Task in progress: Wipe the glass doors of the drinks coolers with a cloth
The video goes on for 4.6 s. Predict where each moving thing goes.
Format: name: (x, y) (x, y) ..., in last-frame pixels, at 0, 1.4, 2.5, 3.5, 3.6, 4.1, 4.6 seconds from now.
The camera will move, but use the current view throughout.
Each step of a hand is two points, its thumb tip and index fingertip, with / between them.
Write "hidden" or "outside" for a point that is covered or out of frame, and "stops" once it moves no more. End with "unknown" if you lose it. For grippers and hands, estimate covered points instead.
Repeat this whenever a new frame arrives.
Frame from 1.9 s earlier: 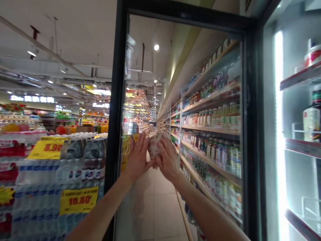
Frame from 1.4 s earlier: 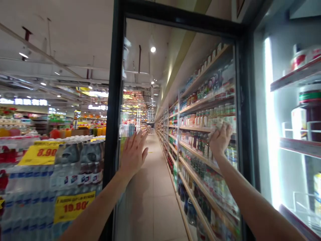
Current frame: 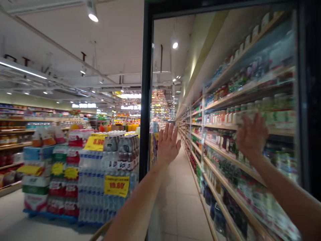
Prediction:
crumpled pale cloth: (251, 124) (272, 124) (223, 106) (203, 134) (200, 147) (201, 135) (165, 109)
left hand: (179, 140)/(177, 127) (179, 139)/(177, 127) (178, 138)/(178, 126) (178, 139)/(177, 127) (178, 139)/(177, 127) (192, 145)/(196, 131) (178, 117)/(172, 108)
right hand: (236, 128)/(241, 117) (251, 128)/(262, 117) (218, 117)/(216, 106) (206, 143)/(201, 134) (206, 154)/(198, 145) (202, 144)/(202, 128) (219, 142)/(220, 128)

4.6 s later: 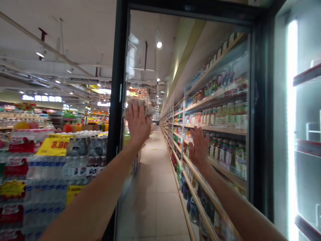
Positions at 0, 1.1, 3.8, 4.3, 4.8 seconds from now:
crumpled pale cloth: (138, 108) (182, 156) (260, 152) outside outside
framed glass cooler door: (185, 141) (190, 146) outside stops
left hand: (152, 118)/(147, 107) (178, 157)/(186, 150) (267, 167)/(274, 157) outside (295, 151)/(277, 128)
right hand: (191, 143)/(191, 129) (190, 143)/(190, 130) outside (315, 180)/(308, 149) (316, 144)/(316, 128)

